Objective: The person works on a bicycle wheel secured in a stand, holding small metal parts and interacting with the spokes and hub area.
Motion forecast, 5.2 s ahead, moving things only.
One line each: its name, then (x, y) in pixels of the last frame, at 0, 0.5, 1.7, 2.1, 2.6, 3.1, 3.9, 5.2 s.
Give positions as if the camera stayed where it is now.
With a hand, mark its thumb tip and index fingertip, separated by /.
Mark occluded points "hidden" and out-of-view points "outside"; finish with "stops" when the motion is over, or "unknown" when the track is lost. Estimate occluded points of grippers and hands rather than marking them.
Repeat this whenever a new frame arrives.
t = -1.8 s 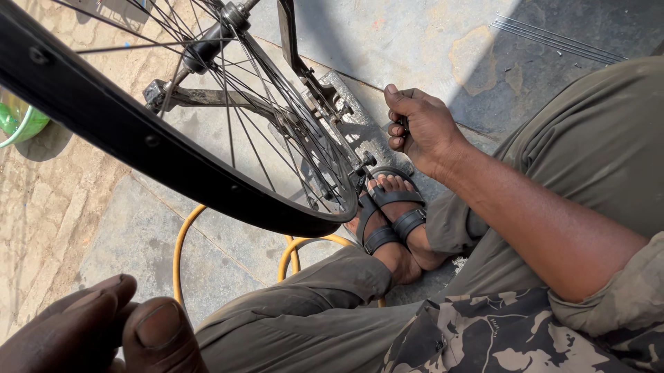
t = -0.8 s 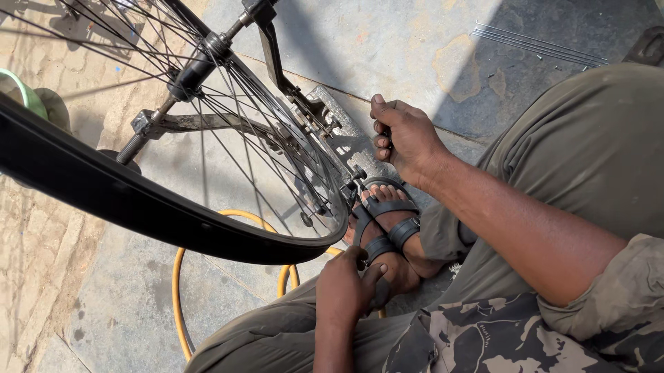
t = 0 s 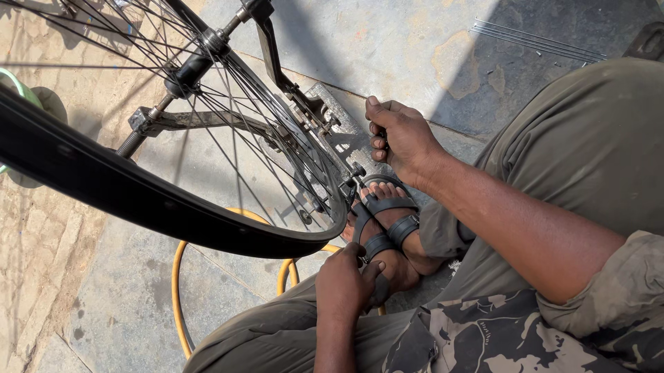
black spoked bicycle wheel: (193, 68) (193, 68) (171, 68) (166, 65) (160, 67) (161, 66) (158, 70) (135, 103)
left hand: (382, 265)/(361, 257) (383, 267)/(361, 258) (374, 254)/(354, 235) (375, 243)/(358, 223) (374, 238)/(361, 225) (370, 232)/(361, 220) (377, 232)/(366, 219) (376, 252)/(354, 222)
right hand: (370, 98)/(373, 120) (370, 99)/(371, 121) (346, 119)/(344, 127) (339, 106)/(344, 122) (347, 118)/(340, 128) (341, 117)/(334, 130) (328, 124)/(328, 134) (344, 224)/(339, 199)

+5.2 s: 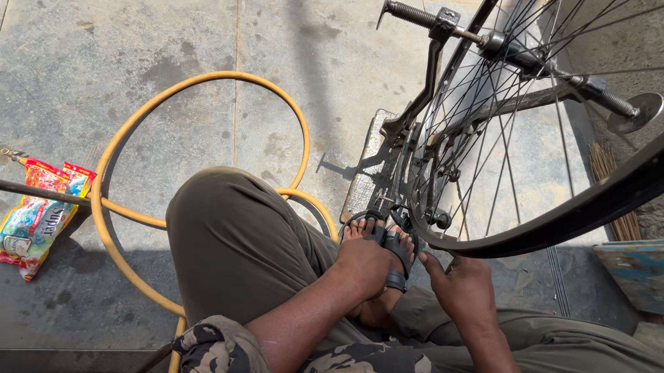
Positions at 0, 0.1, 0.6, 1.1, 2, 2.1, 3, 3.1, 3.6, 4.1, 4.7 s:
black spoked bicycle wheel: (517, 55) (520, 50) (520, 51) (523, 52) (524, 56) (526, 54) (521, 55) (522, 55) (520, 62) (502, 65) (486, 63)
round metal spoke wrench: hidden hidden (447, 254) (454, 255) (526, 274) (524, 272) (463, 258) (459, 255) (497, 269) (535, 282) (527, 271)
left hand: (377, 280)/(385, 246) (377, 279)/(382, 254) (375, 278)/(377, 256) (377, 276)/(377, 252) (377, 278)/(382, 247) (377, 278)/(381, 249) (375, 276)/(378, 239) (373, 277)/(374, 249) (394, 251)/(390, 224) (405, 246)/(414, 221) (394, 236)/(403, 223)
right hand: (422, 252)/(437, 237) (419, 251)/(436, 236) (417, 245)/(434, 223) (420, 242)/(448, 213) (514, 272)/(510, 239) (504, 269)/(509, 241) (434, 246)/(442, 234) (430, 243)/(438, 231) (435, 254)/(437, 241) (534, 277)/(546, 266) (533, 268)/(528, 259)

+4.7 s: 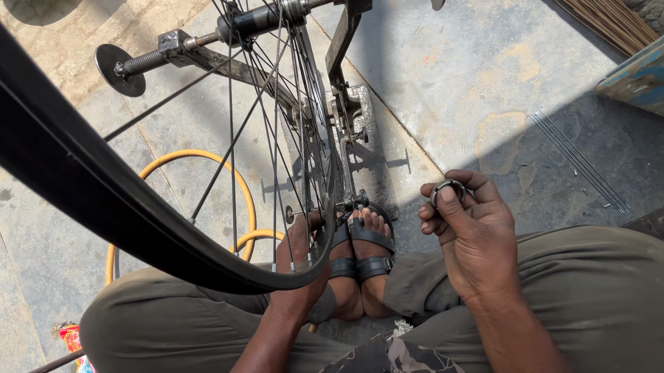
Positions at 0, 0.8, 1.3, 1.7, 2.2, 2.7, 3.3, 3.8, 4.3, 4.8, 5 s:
black spoked bicycle wheel: (257, 22) (247, 44) (182, 149) (229, 110) (276, 39) (287, 34) (282, 36) (290, 30) (291, 31) (284, 47) (288, 56)
round metal spoke wrench: (448, 195) (434, 207) (423, 223) (425, 226) (414, 211) (372, 179) (351, 220) (381, 206) (381, 207) (356, 215) (340, 224)
left hand: (319, 238)/(321, 219) (303, 269)/(308, 257) (233, 303)/(243, 274) (278, 301)/(280, 275) (314, 262)/(316, 249) (319, 254)/(328, 238) (325, 248)/(335, 235) (318, 245)/(324, 226) (301, 241)/(308, 222) (322, 236)/(326, 219) (325, 236)/(328, 219)
right hand: (447, 191)/(450, 177) (430, 205)/(433, 192) (420, 223)/(421, 209) (420, 226)/(420, 210) (411, 212)/(409, 196) (383, 185)/(372, 167) (359, 213)/(349, 207) (380, 205)/(363, 194) (378, 206)/(360, 198) (349, 210)/(352, 207) (341, 217)/(341, 210)

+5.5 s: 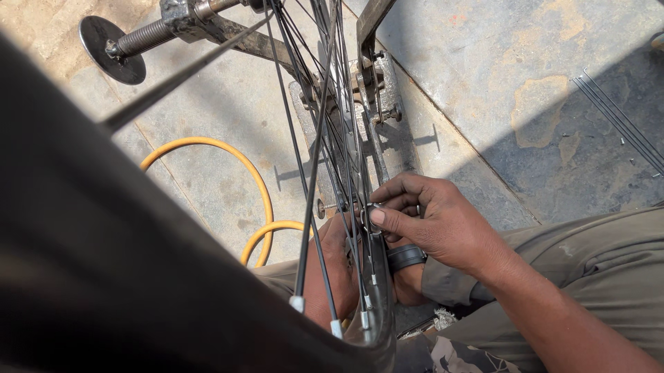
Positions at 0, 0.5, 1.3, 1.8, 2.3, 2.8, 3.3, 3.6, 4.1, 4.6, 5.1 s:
black spoked bicycle wheel: (296, 10) (298, 5) outside (300, 1) outside outside outside outside outside outside outside
round metal spoke wrench: (371, 217) (372, 216) (371, 218) (376, 216) (372, 213) (369, 212) (368, 213) (369, 213) (371, 204) (391, 183) (376, 189)
left hand: (362, 229)/(361, 209) (362, 230)/(360, 210) (349, 212)/(358, 201) (369, 208)/(380, 203) (357, 204)/(362, 201) (359, 218)/(356, 204) (363, 214)/(371, 193) (377, 215)/(366, 204) (345, 197)/(354, 215) (354, 192)/(356, 184) (359, 196)/(361, 193)
right hand: (376, 215)/(374, 203) (376, 215)/(379, 201) (376, 226)/(375, 204) (376, 227)/(371, 202) (378, 215)/(382, 193) (377, 210)/(389, 195) (411, 199)/(411, 185) (402, 213)/(402, 191) (377, 207)/(379, 191) (397, 186)/(395, 168) (377, 187)/(377, 176)

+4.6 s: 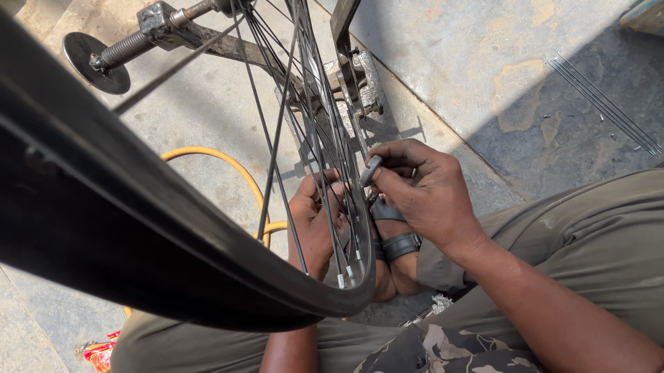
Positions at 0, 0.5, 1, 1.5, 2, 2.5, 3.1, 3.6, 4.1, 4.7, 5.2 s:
black spoked bicycle wheel: (257, 6) (266, 14) (267, 7) (273, 15) (268, 17) (273, 3) (246, 3) (241, 2) (230, 98) (239, 38) outside
round metal spoke wrench: (370, 171) (361, 182) (356, 189) (356, 196) (358, 195) (363, 189) (411, 178) (378, 256) (387, 249) (389, 249) hidden
left hand: (339, 185)/(341, 179) (343, 187)/(345, 185) (346, 189)/(348, 175) (356, 199)/(363, 174) (369, 193)/(359, 186) (354, 180)/(355, 186) (340, 186)/(331, 173) (361, 264)/(355, 253) (293, 286)/(261, 253) (340, 266)/(327, 266) (322, 248)/(322, 241)
right hand: (376, 173)/(373, 158) (362, 180)/(360, 170) (362, 183)/(365, 178) (365, 195)/(364, 184) (375, 203)/(364, 180) (368, 186)/(371, 179) (385, 184)/(394, 174) (369, 280)/(366, 254) (395, 247)/(390, 240) (402, 245)/(394, 239) (404, 245)/(394, 237)

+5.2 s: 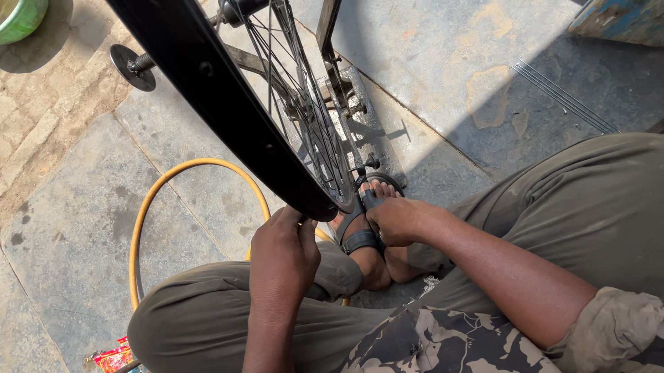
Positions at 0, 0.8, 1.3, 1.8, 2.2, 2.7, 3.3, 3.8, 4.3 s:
black spoked bicycle wheel: (247, 8) outside (257, 4) (257, 4) (257, 4) (258, 3) (262, 3) outside (263, 3)
left hand: (310, 218)/(310, 214) (309, 205)/(298, 197) (335, 239)/(324, 231) (333, 242)/(324, 229) (333, 242)/(323, 229) (333, 242)/(323, 229) (294, 205)/(294, 206) (335, 222)/(330, 209) (350, 222)/(334, 199)

